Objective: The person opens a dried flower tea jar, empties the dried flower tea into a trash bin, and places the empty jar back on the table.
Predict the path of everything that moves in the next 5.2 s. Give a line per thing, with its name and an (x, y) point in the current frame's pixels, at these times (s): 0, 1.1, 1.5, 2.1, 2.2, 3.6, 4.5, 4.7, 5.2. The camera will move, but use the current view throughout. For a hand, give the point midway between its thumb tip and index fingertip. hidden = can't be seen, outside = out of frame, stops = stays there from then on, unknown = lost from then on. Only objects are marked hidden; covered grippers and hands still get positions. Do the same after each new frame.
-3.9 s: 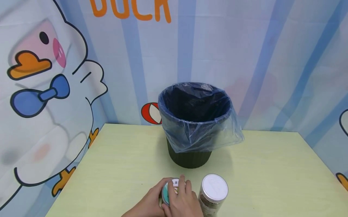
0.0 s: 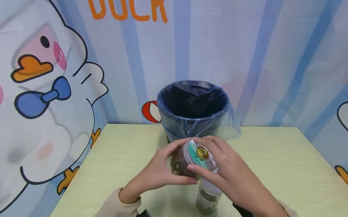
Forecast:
clear plastic jar of dried flower tea: (186, 162) (186, 158) (185, 158) (184, 157) (184, 156) (182, 157) (182, 155) stops
right hand: (189, 149) (192, 148) (192, 150) (191, 149) (191, 149) (191, 158) (192, 145) (192, 145) (192, 148)

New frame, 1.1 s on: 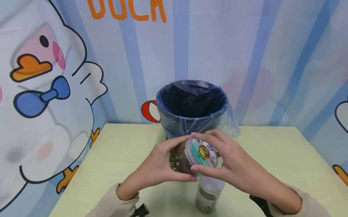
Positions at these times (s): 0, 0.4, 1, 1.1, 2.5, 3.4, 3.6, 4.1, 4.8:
clear plastic jar of dried flower tea: (185, 157) (184, 157) (183, 156) (183, 156) (181, 156) (181, 154) (181, 153) stops
right hand: (191, 147) (190, 149) (190, 149) (190, 149) (190, 157) (190, 144) (191, 144) (191, 147) (191, 141)

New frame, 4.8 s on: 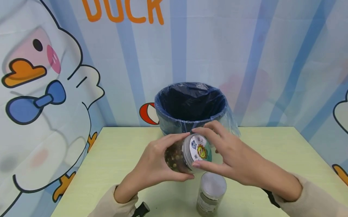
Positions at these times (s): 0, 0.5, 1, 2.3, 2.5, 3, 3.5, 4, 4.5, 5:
right hand: (191, 145) (193, 145) (193, 148) (192, 148) (193, 150) (192, 147) (193, 147) (194, 153) (193, 144) (193, 148)

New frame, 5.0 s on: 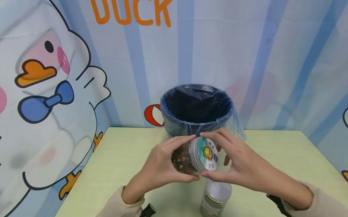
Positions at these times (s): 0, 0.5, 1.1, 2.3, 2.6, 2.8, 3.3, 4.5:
round jar lid with sunflower sticker: (206, 155) (206, 157) (210, 156) (216, 154) (218, 154) (220, 154) (223, 155) (240, 160)
left hand: (195, 153) (195, 154) (197, 154) (195, 153) (194, 152) (194, 153) (192, 153) (186, 155)
right hand: (199, 150) (200, 154) (199, 148) (205, 147) (207, 147) (209, 147) (211, 147) (225, 151)

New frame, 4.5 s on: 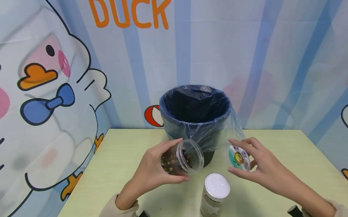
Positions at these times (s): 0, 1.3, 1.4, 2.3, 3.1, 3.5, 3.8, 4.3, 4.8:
clear plastic jar of dried flower tea: (182, 159) (179, 163) (179, 163) hidden hidden (179, 164) (178, 164) stops
round jar lid with sunflower sticker: (238, 159) (241, 176) (241, 179) (239, 192) (239, 199) stops
right hand: (224, 150) (226, 167) (226, 169) (224, 183) (225, 190) (225, 192) (225, 192) (225, 192) (224, 189)

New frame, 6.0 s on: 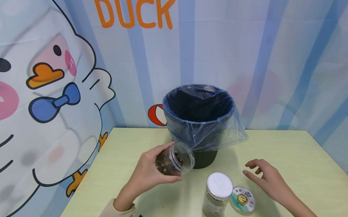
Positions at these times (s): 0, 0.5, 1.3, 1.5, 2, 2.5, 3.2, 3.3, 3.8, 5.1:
clear plastic jar of dried flower tea: (175, 160) (173, 158) (170, 150) (170, 147) (169, 133) (169, 119) (168, 108) (168, 108) (167, 100) (176, 93)
left hand: (178, 155) (177, 153) (174, 147) (173, 143) (172, 133) (172, 119) (171, 109) (171, 108) (170, 101) (179, 94)
right hand: (237, 164) (241, 151) (245, 132) (242, 125) (238, 115) (235, 107) (228, 99) (226, 99) (223, 99) (226, 99)

